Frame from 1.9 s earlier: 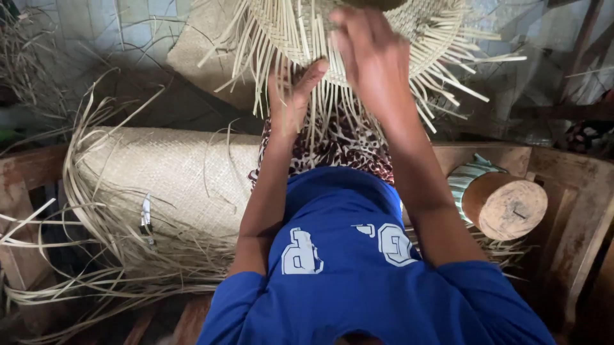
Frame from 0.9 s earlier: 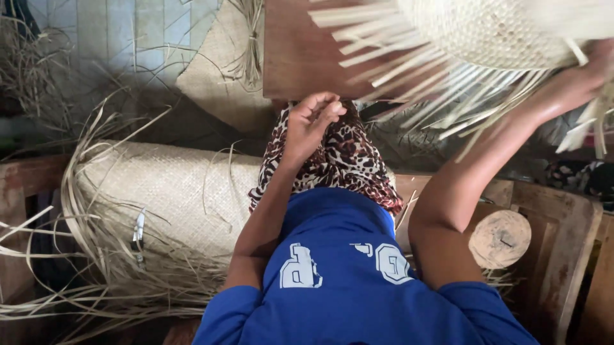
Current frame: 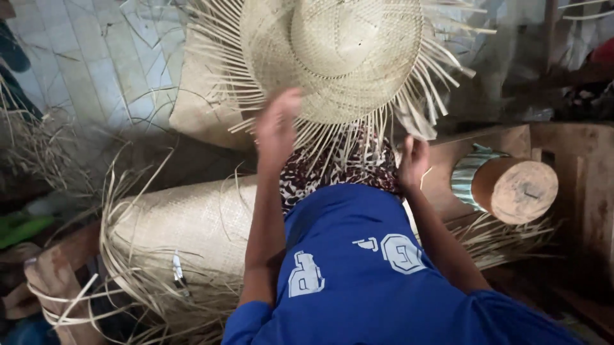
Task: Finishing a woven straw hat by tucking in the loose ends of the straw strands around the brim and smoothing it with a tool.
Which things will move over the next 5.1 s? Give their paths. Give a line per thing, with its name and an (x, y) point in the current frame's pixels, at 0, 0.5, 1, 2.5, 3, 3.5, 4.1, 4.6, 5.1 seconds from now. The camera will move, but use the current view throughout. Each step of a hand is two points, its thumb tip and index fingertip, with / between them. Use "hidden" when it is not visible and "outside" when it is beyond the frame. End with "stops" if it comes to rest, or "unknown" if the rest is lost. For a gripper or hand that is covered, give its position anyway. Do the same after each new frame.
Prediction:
woven straw hat with fringed brim: (332, 38) (351, 27) (348, 11) (348, 11) (348, 11) (377, 27) (355, 27) (338, 34) (350, 22)
left hand: (292, 104)/(301, 98) (345, 90)/(342, 78) (236, 120)/(234, 110) (264, 181)/(259, 168) (214, 202)/(208, 198) (192, 154)/(175, 143) (345, 90)/(356, 84) (334, 125)/(351, 92) (354, 82)/(347, 76)
right hand: (409, 137)/(409, 138) (417, 169)/(437, 156) (397, 170)/(422, 160) (411, 141)/(431, 126) (413, 111)/(438, 87) (416, 67)/(415, 55) (469, 66)/(469, 51) (387, 103)/(372, 80) (394, 80)/(392, 81)

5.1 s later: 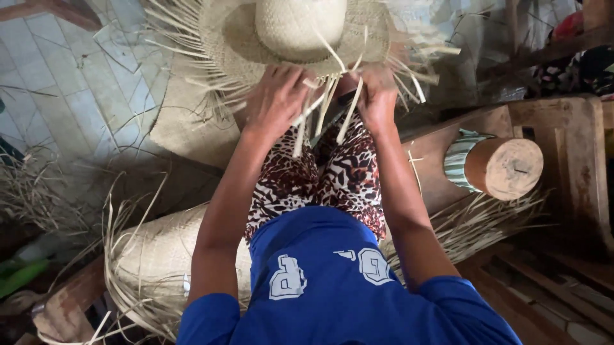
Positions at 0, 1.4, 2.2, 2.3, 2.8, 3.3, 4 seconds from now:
woven straw hat with fringed brim: (297, 27) (278, 42) (271, 53) (268, 51) (263, 61) (266, 47) (261, 51)
left hand: (310, 89)/(301, 84) (308, 99)/(309, 91) (315, 98)/(313, 100) (312, 98)/(316, 89) (322, 95)/(323, 86) (312, 99)/(316, 91) (315, 96)/(320, 88)
right hand: (353, 80)/(351, 81) (322, 57)/(330, 31) (325, 59)/(329, 33) (324, 74)/(329, 46) (322, 64)/(321, 44) (328, 69)/(330, 45) (327, 58)/(324, 38)

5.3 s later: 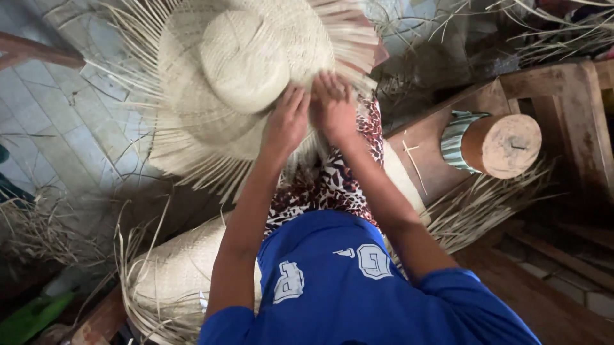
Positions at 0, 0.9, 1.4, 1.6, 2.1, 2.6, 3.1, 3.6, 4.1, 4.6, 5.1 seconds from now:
woven straw hat with fringed brim: (247, 65) (246, 75) (251, 69) (260, 55) (254, 58) (258, 58) (258, 52) (252, 61) (249, 63) (254, 64) (251, 71)
left hand: (302, 107)/(302, 93) (308, 109)/(310, 91) (314, 108)/(315, 103) (306, 107)/(312, 95) (308, 109)/(312, 96) (307, 108)/(310, 100) (300, 110)/(305, 100) (303, 108)/(306, 96) (302, 114)/(303, 100) (308, 112)/(309, 96) (311, 112)/(313, 97)
right hand: (316, 91)/(317, 73) (317, 99)/(316, 83) (306, 67)/(304, 51) (318, 93)/(320, 68) (306, 72)/(307, 56) (319, 95)/(319, 81) (317, 62)/(319, 50) (311, 98)/(311, 81) (316, 87)/(314, 71) (322, 58)/(323, 41) (318, 98)/(320, 83)

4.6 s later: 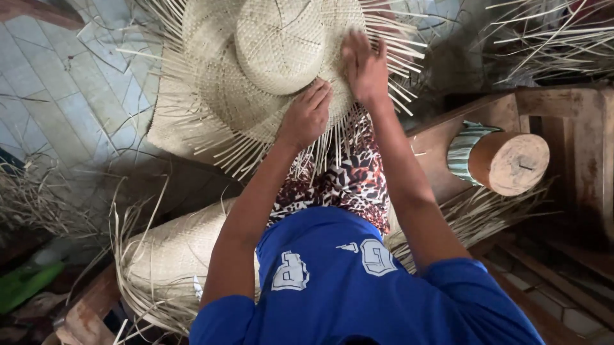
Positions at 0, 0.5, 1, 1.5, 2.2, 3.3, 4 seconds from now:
left hand: (327, 106)/(330, 90) (329, 107)/(333, 91) (324, 104)/(323, 100) (328, 106)/(327, 94) (328, 110)/(330, 96) (330, 113)/(331, 101) (332, 111)/(332, 110)
right hand: (348, 51)/(350, 33) (339, 92)/(342, 77) (341, 68)/(342, 55) (339, 68)/(339, 51) (339, 89)/(339, 74) (332, 53)/(332, 42) (336, 60)/(336, 50)

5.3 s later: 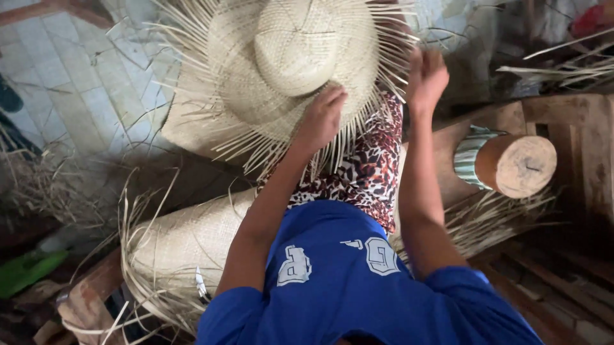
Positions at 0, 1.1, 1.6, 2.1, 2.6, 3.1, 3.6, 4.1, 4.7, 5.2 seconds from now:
woven straw hat with fringed brim: (294, 52) hidden (382, 37) (378, 39) (367, 46) (358, 48) (362, 56) (363, 60) (323, 65) (330, 59)
left hand: (338, 107)/(346, 94) (327, 103)/(325, 83) (349, 119)/(342, 105) (332, 147)/(346, 117) (329, 124)/(329, 140) (355, 109)/(349, 105) (347, 102)/(344, 107) (364, 112)/(354, 130) (358, 130)/(352, 122) (355, 120)/(356, 126)

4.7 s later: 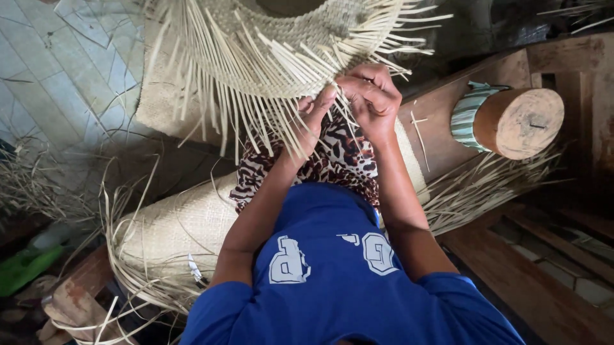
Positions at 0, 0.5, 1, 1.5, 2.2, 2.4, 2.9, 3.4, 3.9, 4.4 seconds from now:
woven straw hat with fringed brim: (286, 27) (293, 19) (301, 18) (310, 13) (310, 19) (310, 19) (313, 22) (308, 21) (306, 23) (300, 15)
left hand: (334, 103)/(330, 93) (330, 92)/(334, 97) (340, 94)/(339, 82) (361, 77)/(344, 90) (346, 79)/(344, 87) (347, 82)/(346, 90) (347, 88)/(351, 93) (348, 101)/(348, 81) (365, 87)/(361, 74) (350, 86)/(345, 79)
right hand: (339, 86)/(338, 82) (352, 84)/(351, 81) (350, 89)/(350, 83) (358, 90)/(353, 94) (363, 80)/(355, 82) (365, 82)/(358, 84) (369, 80)/(360, 83) (369, 77)/(361, 79) (369, 79)/(366, 81) (402, 86)/(400, 80)

